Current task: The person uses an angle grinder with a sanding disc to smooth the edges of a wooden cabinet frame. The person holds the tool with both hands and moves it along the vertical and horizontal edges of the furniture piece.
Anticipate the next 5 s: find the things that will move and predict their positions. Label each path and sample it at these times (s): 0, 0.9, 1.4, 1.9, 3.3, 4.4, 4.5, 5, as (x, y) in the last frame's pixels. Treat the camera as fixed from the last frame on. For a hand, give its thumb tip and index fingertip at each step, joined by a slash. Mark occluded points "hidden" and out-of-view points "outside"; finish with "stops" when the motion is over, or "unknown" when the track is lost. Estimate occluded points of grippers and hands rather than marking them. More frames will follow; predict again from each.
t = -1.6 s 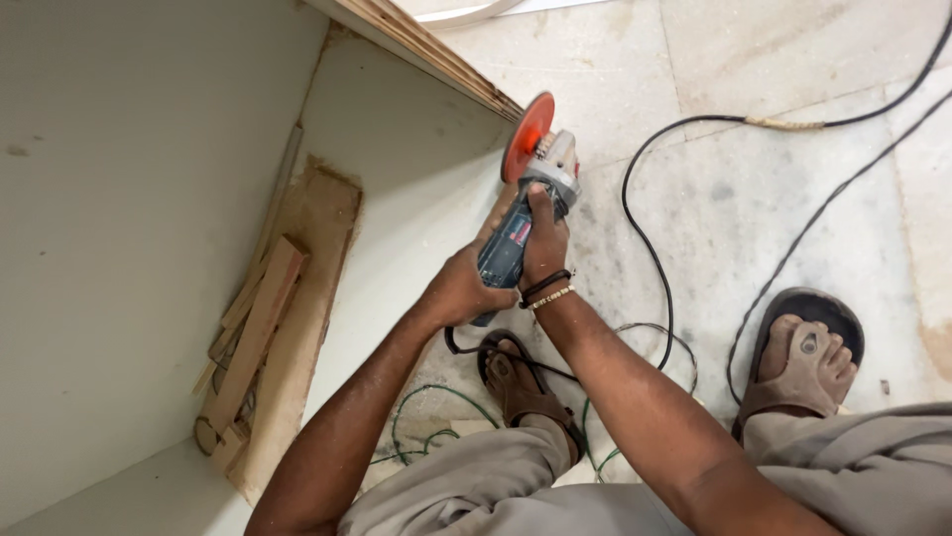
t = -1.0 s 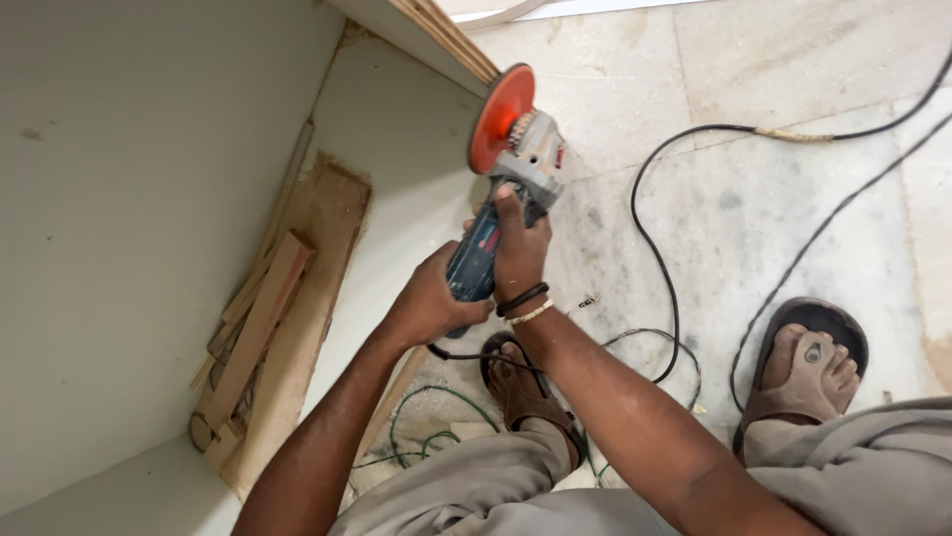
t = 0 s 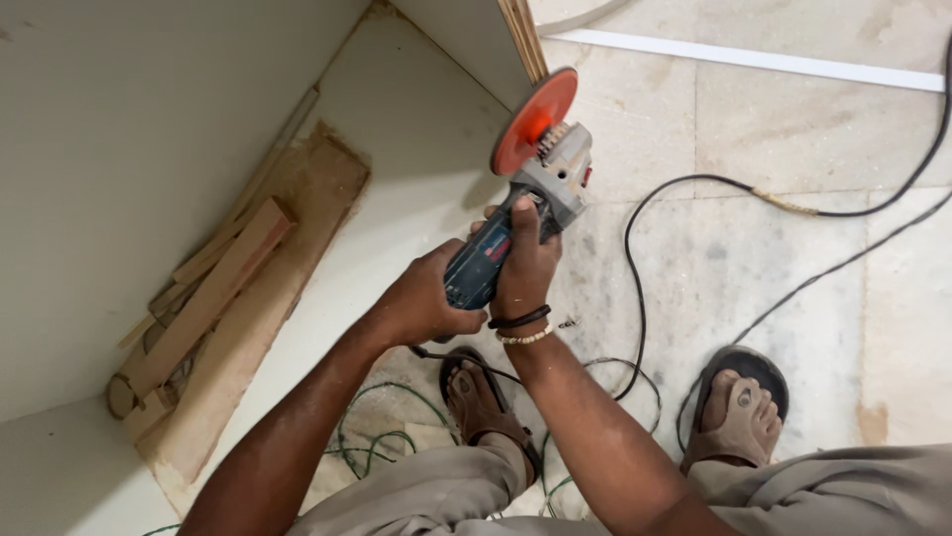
blue angle grinder with orange sanding disc: (524, 197) (522, 199) (517, 234) (585, 225) (547, 211) (543, 192) stops
left hand: (481, 323)/(473, 265) (479, 323)/(471, 274) (483, 331)/(480, 283) (547, 317)/(524, 258) (521, 287)/(503, 258) (524, 261)/(502, 244) (524, 264)/(501, 247) (525, 256)/(497, 238)
right hand: (527, 202)/(512, 202) (518, 208)/(510, 206) (522, 226)/(507, 230) (606, 223)/(568, 227) (552, 198)/(529, 208) (551, 177)/(524, 191) stops

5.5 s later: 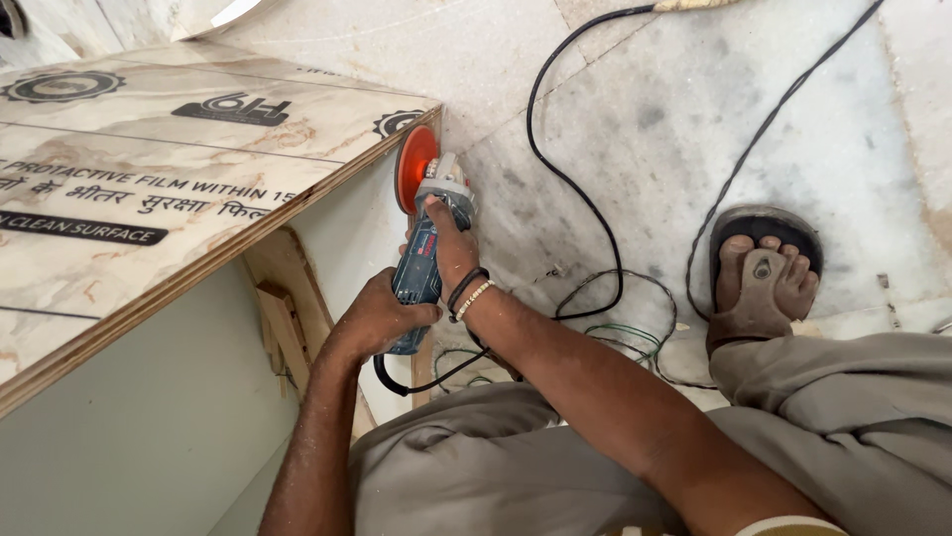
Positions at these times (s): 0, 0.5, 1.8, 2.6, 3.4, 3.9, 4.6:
blue angle grinder with orange sanding disc: (431, 219) (438, 204) (434, 192) (432, 192) (428, 169) (429, 177) (434, 189)
left hand: (434, 315)/(415, 299) (439, 302)/(418, 283) (440, 286)/(419, 269) (439, 281)/(423, 276) (442, 257)/(425, 246) (438, 263)/(425, 259) (435, 281)/(421, 270)
right hand: (429, 199)/(417, 220) (436, 184)/(426, 204) (434, 170)/(425, 190) (431, 170)/(418, 195) (426, 141)/(415, 174) (426, 148)/(413, 178) (435, 168)/(422, 192)

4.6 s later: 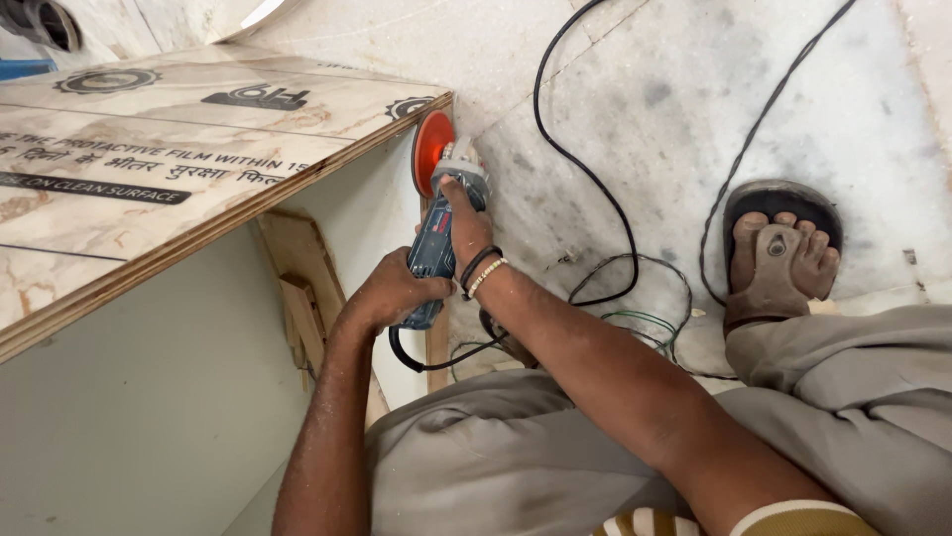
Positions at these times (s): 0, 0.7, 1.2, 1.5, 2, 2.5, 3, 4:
blue angle grinder with orange sanding disc: (445, 199) (436, 176) (437, 185) (447, 238) (550, 141) outside outside outside
left hand: (447, 290)/(434, 279) (447, 264)/(436, 253) (448, 271)/(437, 267) (449, 318)/(439, 310) (517, 238)/(493, 194) (689, 111)/(663, 67) (525, 120)/(514, 129) (439, 113)/(434, 116)
right hand: (444, 179)/(434, 203) (433, 151)/(425, 180) (436, 162)/(426, 188) (446, 215)/(436, 231) (519, 154)/(522, 153) (715, 17)/(741, 6) (710, 15)/outside outside

